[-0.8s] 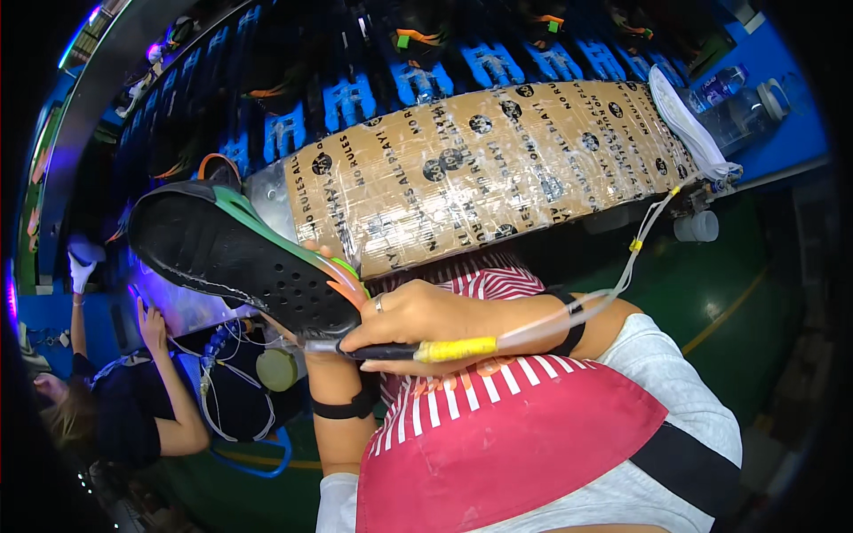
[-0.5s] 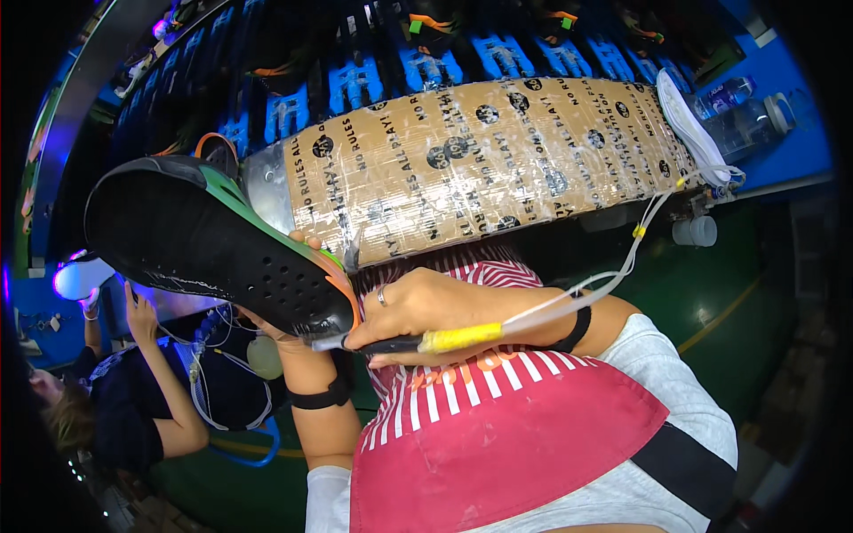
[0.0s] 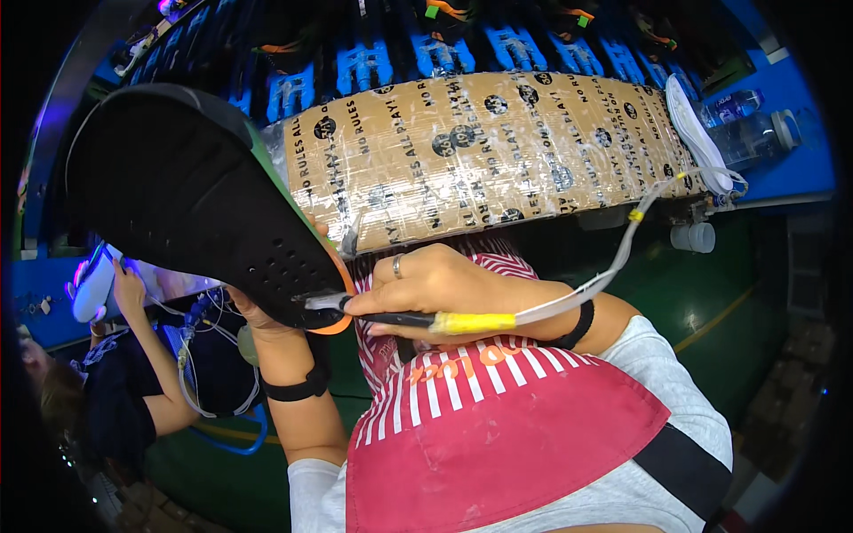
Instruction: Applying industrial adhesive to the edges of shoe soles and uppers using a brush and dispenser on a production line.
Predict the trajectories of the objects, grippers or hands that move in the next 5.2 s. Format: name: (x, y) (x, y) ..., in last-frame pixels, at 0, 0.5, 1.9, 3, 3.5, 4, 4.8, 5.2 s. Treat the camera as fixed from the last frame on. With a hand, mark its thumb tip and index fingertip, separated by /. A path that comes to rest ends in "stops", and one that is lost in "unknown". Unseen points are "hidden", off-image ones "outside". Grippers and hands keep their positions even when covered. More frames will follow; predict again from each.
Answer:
black shoe sole with orange and green trim: (207, 213) (333, 182) (363, 203) (334, 258) (350, 242) (343, 242) (329, 238) (324, 236)
black glue brush with yellow tape and tube: (413, 320) (420, 337) (437, 309) (427, 222) (363, 212) (360, 214) (348, 242) (341, 253)
left hand: (218, 289)/(280, 216) (275, 247)/(315, 215) (306, 216)/(343, 217) (292, 289)/(355, 236) (302, 279)/(364, 228) (305, 300)/(357, 257) (324, 272)/(368, 227) (324, 262)/(363, 217)
right hand: (384, 343)/(358, 325) (395, 342)/(369, 333) (416, 337)/(392, 324) (375, 236)/(367, 217) (328, 206)/(330, 180) (324, 214)/(323, 185) (314, 230)/(314, 202) (316, 241)/(314, 215)

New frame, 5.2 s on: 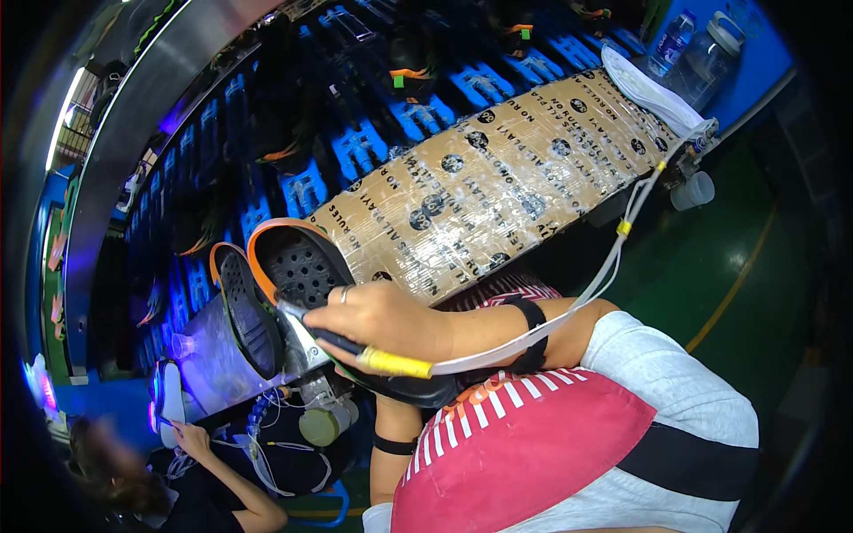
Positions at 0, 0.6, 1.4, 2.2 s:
black shoe sole with orange and green trim: (341, 329) (337, 327) (324, 312) (276, 330)
black glue brush with yellow tape and tube: (349, 345) (325, 325) (349, 364) (396, 372)
left hand: (347, 351)/(370, 304) (341, 353)/(358, 310) (341, 343)/(350, 302) (283, 363)/(302, 297)
right hand: (327, 341)/(319, 322) (306, 329)/(301, 312) (325, 352)/(312, 338) (366, 398)/(339, 382)

